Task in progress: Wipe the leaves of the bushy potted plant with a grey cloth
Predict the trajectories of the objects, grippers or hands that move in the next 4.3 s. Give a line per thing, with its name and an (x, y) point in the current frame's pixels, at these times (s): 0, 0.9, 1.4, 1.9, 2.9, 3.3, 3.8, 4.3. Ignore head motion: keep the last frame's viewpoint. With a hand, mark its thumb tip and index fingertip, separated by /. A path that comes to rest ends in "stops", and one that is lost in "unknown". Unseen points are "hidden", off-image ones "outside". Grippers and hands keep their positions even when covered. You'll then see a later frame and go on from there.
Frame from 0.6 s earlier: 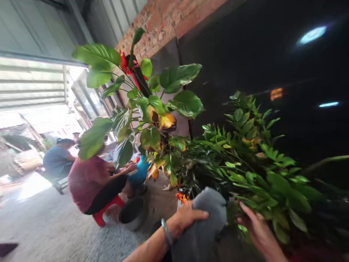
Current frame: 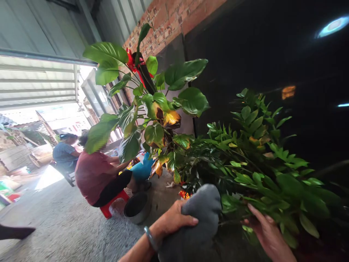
grey cloth: (196, 223) (187, 219) (197, 219) (196, 211) (201, 188) (200, 179) (204, 180) (202, 201)
left hand: (201, 223)/(202, 213) (188, 203)/(187, 204) (195, 211)/(196, 213) (198, 202)/(198, 198) (204, 183)/(202, 180) (201, 174)/(201, 171) (204, 176)/(205, 171) (201, 203)/(205, 198)

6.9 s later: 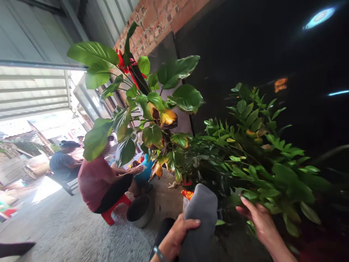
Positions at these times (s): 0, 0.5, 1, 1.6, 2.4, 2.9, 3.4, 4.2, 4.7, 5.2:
grey cloth: (200, 222) (199, 222) (203, 219) (207, 215) (197, 188) (178, 185) (179, 209) (207, 200) (209, 193) (199, 193)
left hand: (199, 218)/(200, 215) (199, 211)/(199, 208) unknown
right hand: (238, 198)/(242, 197) (241, 200)/(244, 199) (242, 199)/(246, 200) (241, 200)/(254, 209) (244, 201)/(250, 204) (245, 200)/(251, 202) (244, 199)/(250, 202) (241, 199)/(246, 205) (242, 197)/(247, 200) (236, 194)/(242, 201)

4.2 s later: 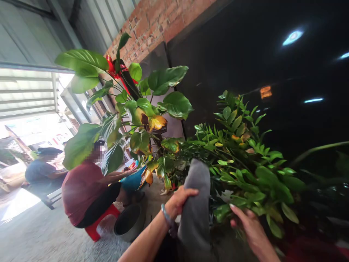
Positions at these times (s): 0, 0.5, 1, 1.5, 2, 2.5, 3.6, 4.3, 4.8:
grey cloth: (195, 207) (197, 200) (188, 200) (188, 208) (190, 218) (199, 204) (198, 223) (192, 214) (188, 222)
left hand: (199, 195)/(198, 192) (198, 191)/(197, 189) (189, 192)/(192, 187) (190, 207)/(194, 202) (193, 220)/(195, 215) (205, 201)/(203, 196) (202, 224)/(203, 217) (189, 211)/(197, 204) (189, 222)/(195, 216)
right hand: (228, 204)/(233, 209) (228, 202)/(234, 204) (223, 199)/(230, 206) (227, 200)/(234, 211) (227, 203)/(234, 211) (226, 199)/(233, 206) (230, 198)/(237, 201) (234, 198)/(238, 203) (234, 199)/(240, 203)

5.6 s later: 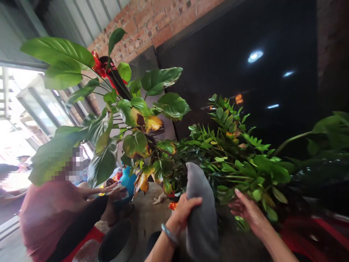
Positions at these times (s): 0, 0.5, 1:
grey cloth: (201, 211) (197, 209) (198, 203)
left hand: (204, 203)/(202, 199) (200, 204)/(198, 201) (197, 197)/(197, 191)

